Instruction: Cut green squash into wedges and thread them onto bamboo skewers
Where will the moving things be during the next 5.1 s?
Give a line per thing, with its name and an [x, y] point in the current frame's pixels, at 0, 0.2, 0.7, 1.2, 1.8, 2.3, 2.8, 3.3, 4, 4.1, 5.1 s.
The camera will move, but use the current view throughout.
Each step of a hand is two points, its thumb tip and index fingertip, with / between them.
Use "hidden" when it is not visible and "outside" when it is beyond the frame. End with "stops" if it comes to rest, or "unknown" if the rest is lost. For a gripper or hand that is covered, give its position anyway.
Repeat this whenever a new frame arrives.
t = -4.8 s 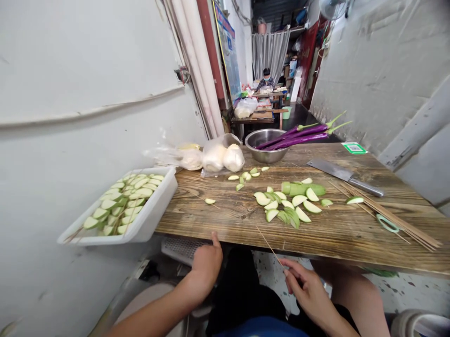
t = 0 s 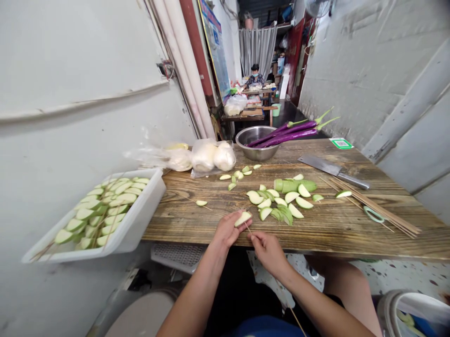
bamboo skewer: [250, 233] [250, 233] [248, 231] [272, 294] [268, 288] [266, 289] [247, 229] [251, 236] [253, 227] [274, 229] [255, 233]
large green squash wedge: [243, 219] [242, 219] [243, 219] [243, 219] [243, 219] [243, 219] [241, 218] [244, 221] [251, 220] [273, 221] [263, 246]
green squash wedge: [265, 213] [265, 213] [265, 213] [265, 213] [265, 213] [265, 213] [265, 213] [265, 213] [265, 213] [265, 213] [241, 210]
left hand: [242, 212]/[245, 212] [242, 211]/[244, 212] [242, 212]/[245, 212] [243, 212]/[245, 213] [243, 211]/[245, 213] [244, 213]/[246, 213] [240, 212]/[243, 211] [241, 214]/[244, 213] [245, 212]/[248, 211] [252, 216]/[250, 210] [239, 207]/[239, 207]
right hand: [253, 236]/[244, 240] [251, 235]/[243, 237] [250, 233]/[242, 236] [249, 231]/[240, 234] [247, 230]/[239, 234] [246, 229]/[238, 233] [246, 231]/[241, 241] [256, 244]/[248, 251] [255, 225]/[248, 233] [273, 229]/[266, 234] [267, 253]/[261, 262]

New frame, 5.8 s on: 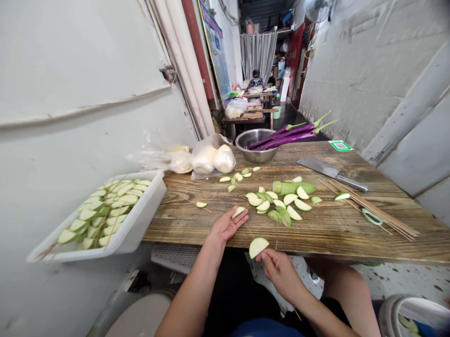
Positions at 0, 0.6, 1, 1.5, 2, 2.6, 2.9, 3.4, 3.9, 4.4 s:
large green squash wedge: [259, 246] [258, 246] [257, 246] [258, 247] [258, 248] [257, 245] [257, 243] [254, 242] [254, 240] [252, 238]
right hand: [261, 253]/[257, 264] [260, 252]/[257, 263] [259, 253]/[256, 263] [260, 254]/[256, 264] [260, 253]/[256, 263] [260, 251]/[256, 262] [259, 248]/[254, 259] [256, 247]/[253, 258] [256, 246]/[252, 256] [255, 243]/[251, 253]

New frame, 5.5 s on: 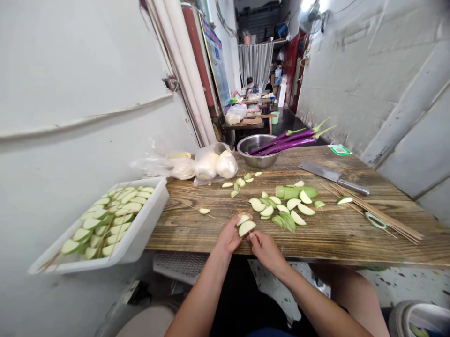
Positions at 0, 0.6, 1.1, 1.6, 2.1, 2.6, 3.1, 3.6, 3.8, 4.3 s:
bamboo skewer: [250, 233] [300, 244] [292, 249] [264, 256] [263, 256] [263, 255] [263, 255] [264, 255] [264, 255] [261, 252]
large green squash wedge: [247, 227] [297, 235] [288, 239] [260, 249] [258, 248] stops
green squash wedge: [243, 219] [292, 223] [282, 228] [253, 238] [252, 238] stops
green squash wedge: [265, 217] [262, 210] [259, 204] [236, 211] [236, 213] [238, 215] stops
left hand: [242, 216]/[247, 213] [275, 219]/[279, 210] [257, 205]/[259, 202] [235, 210]/[237, 209] [235, 211]/[236, 211] [236, 212]/[236, 211] stops
right hand: [252, 235]/[248, 244] [303, 253]/[295, 256] [296, 258]/[288, 261] [269, 264]/[263, 270] [267, 264]/[260, 267] [267, 263]/[261, 268] [268, 263]/[261, 267] [268, 263]/[261, 268] [268, 262]/[261, 267] [264, 260]/[257, 265]

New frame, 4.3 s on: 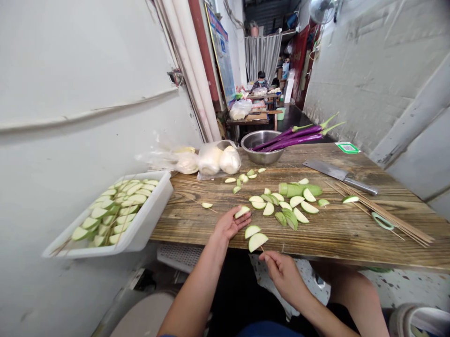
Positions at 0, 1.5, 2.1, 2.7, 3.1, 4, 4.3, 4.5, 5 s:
bamboo skewer: [262, 248] [256, 238] [270, 240] [296, 247] [295, 247] [268, 250] stops
large green squash wedge: [258, 242] [253, 230] [268, 232] [293, 238] [292, 238] [263, 243] stops
green squash wedge: [252, 230] [248, 221] [263, 221] [288, 226] [286, 226] [257, 233] stops
green squash wedge: [242, 212] [245, 214] [260, 214] [285, 217] [283, 217] [252, 224] stops
green squash wedge: [259, 205] [259, 205] [259, 205] [258, 207] [258, 208] [242, 205] stops
right hand: [265, 256]/[258, 260] [260, 243]/[252, 246] [274, 248]/[267, 250] [300, 257]/[292, 258] [298, 256]/[290, 257] [274, 259]/[267, 265] [273, 257]/[267, 262] stops

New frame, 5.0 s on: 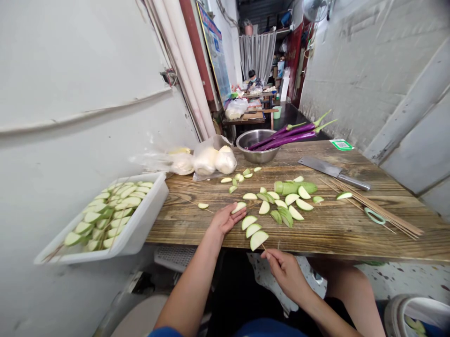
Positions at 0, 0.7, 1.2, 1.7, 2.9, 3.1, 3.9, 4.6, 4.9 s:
right hand: [267, 254]/[261, 260] [266, 254]/[259, 259] [267, 254]/[260, 258] [266, 253]/[260, 257] [265, 250]/[258, 254] [265, 250]/[257, 253] [263, 249]/[255, 253] stops

